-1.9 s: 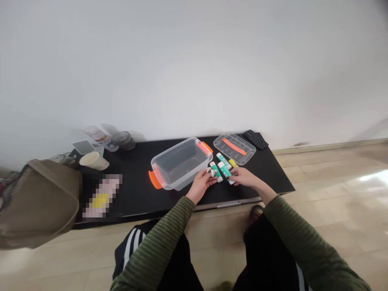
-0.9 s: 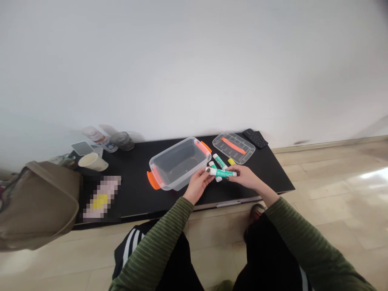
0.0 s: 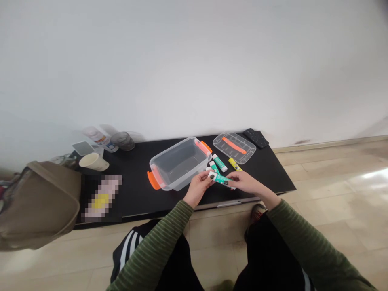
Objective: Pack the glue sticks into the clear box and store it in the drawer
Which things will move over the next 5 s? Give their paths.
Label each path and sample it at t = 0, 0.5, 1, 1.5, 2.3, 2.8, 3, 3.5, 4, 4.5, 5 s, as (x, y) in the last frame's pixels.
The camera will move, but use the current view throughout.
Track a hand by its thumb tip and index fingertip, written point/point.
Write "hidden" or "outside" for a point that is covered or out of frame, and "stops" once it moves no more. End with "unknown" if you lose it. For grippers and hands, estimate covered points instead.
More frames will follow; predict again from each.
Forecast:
green and white glue stick: (222, 180) (234, 162) (229, 164) hidden hidden (228, 166) stops
green and white glue stick: (219, 163) (219, 163) (219, 163) (213, 164) (214, 157) (217, 183) (222, 187) (226, 187) (227, 183) (226, 178) (224, 167)
small white glue cap: (212, 175) (229, 158) (225, 160) hidden hidden (225, 160) stops
small white glue cap: hidden (206, 174) (206, 178) (207, 181) (204, 178) (205, 174) (206, 175) (210, 177) (210, 176) (217, 170) (219, 161)
left hand: (214, 175)/(215, 172) (207, 180)/(207, 174) (207, 182)/(205, 178) (207, 184)/(205, 181) (207, 180)/(205, 179) (207, 175)/(209, 175) (208, 176)/(210, 176) (212, 178)/(212, 176) (213, 178)/(214, 174) (208, 175)/(210, 168) (206, 179)/(211, 171)
right hand: (225, 183)/(225, 184) (236, 166)/(239, 167) (230, 170)/(234, 166) (224, 167)/(221, 164) (220, 161)/(222, 159) (227, 184)/(224, 176) (230, 186)/(225, 178) (230, 183)/(224, 176) (229, 184)/(224, 176) (228, 183)/(227, 178) (225, 171)/(227, 168)

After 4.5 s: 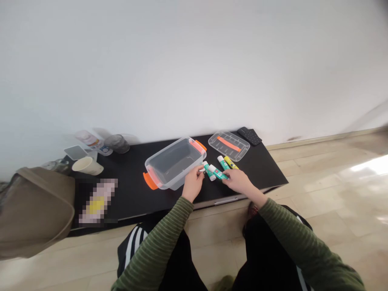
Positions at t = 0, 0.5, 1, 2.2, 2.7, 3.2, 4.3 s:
green and white glue stick: (219, 174) (217, 164) (213, 162) stops
green and white glue stick: (209, 171) (209, 171) (209, 171) (214, 167) (214, 175) (217, 173) (205, 165)
small white glue cap: (212, 168) (214, 160) (211, 159) hidden (211, 160) stops
small white glue cap: (202, 171) hidden hidden (205, 173) (204, 170) (207, 171) (200, 156)
left hand: (204, 173)/(206, 167) (201, 178)/(206, 170) (204, 181)/(206, 176) (206, 174)/(206, 172) (204, 168)/(206, 169) (206, 169)/(207, 167) (156, 165)/(150, 157)
right hand: (223, 180)/(222, 176) (220, 168)/(222, 166) (215, 168)/(216, 164) (217, 169)/(219, 170) (219, 181)/(218, 178) (220, 178)/(215, 171) (212, 166)/(209, 171)

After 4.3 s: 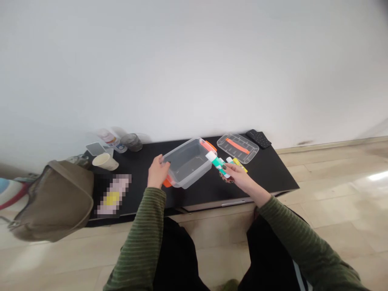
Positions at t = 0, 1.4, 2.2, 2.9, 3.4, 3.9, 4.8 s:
clear plastic box with orange latches: (189, 162) (203, 168) stops
green and white glue stick: (224, 165) (224, 165) (227, 170) (228, 170) (204, 160) (198, 177) (196, 182)
green and white glue stick: (218, 164) (189, 186) stops
small white glue cap: (220, 161) (220, 161) hidden hidden (199, 152) (193, 174) (190, 176)
small white glue cap: (211, 156) (186, 182) stops
left hand: (168, 163)/(162, 155) (177, 176)/(178, 166) (176, 173)/(176, 164) (175, 175)/(176, 163) (176, 173)/(178, 162) stops
right hand: (223, 167)/(219, 171) (196, 192)/(194, 189) (227, 165)/(229, 166) (224, 165)/(228, 165) (202, 165)/(206, 164) (198, 184)/(201, 176) (220, 153)/(218, 150)

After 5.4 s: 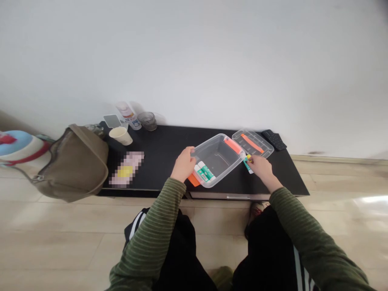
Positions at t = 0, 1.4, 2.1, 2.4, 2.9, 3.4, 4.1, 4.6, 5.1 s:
clear plastic box with orange latches: (216, 160) (217, 161) (217, 161) (218, 161) (221, 161) (222, 162) stops
green and white glue stick: (248, 165) (217, 160) (212, 168) (217, 169) stops
yellow glue stick: (249, 158) (249, 158) (249, 158) (249, 158) (254, 164) (262, 148) (224, 166) (224, 168) (245, 170)
left hand: (192, 159)/(195, 149) (194, 158)/(198, 149) (195, 157)/(199, 148) (195, 157)/(199, 149) (196, 157)/(200, 148) (197, 157)/(202, 148) (199, 156)/(205, 148) (200, 156)/(207, 147) (202, 154)/(201, 145)
right hand: (249, 162)/(249, 161) (216, 164)/(221, 163) (216, 159)/(214, 159) (254, 149)/(252, 147) (254, 164)/(256, 164) (260, 151)/(261, 151) (227, 171)/(226, 168) (226, 162)/(221, 162) (259, 162)/(256, 159)

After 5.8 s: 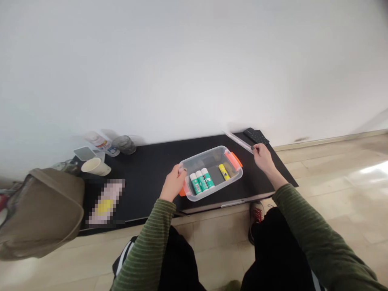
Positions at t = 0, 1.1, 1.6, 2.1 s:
clear lid with orange handle: (240, 141) (217, 163) (217, 169) (216, 169)
left hand: (184, 171)/(186, 167) (186, 163)/(191, 169) (193, 166)/(193, 167) (190, 172)/(192, 173)
right hand: (253, 149)/(252, 149) (234, 143)/(233, 147) (228, 149)/(228, 153) (239, 152)/(238, 159)

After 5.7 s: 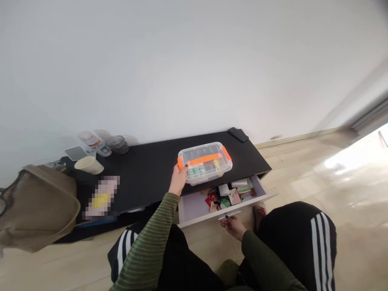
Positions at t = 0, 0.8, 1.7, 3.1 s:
clear plastic box with orange latches: (205, 166) (213, 195) (206, 213) (202, 202)
clear lid with orange handle: (204, 158) (213, 190) (206, 209) (202, 198)
white cabinet drawer: (229, 211) (230, 230) (230, 230) (229, 218)
left hand: (187, 165)/(184, 162) (192, 197)/(189, 187) unknown
right hand: (222, 216)/(224, 217) (237, 185)/(235, 178) (223, 205)/(222, 203) (221, 227)/(218, 228)

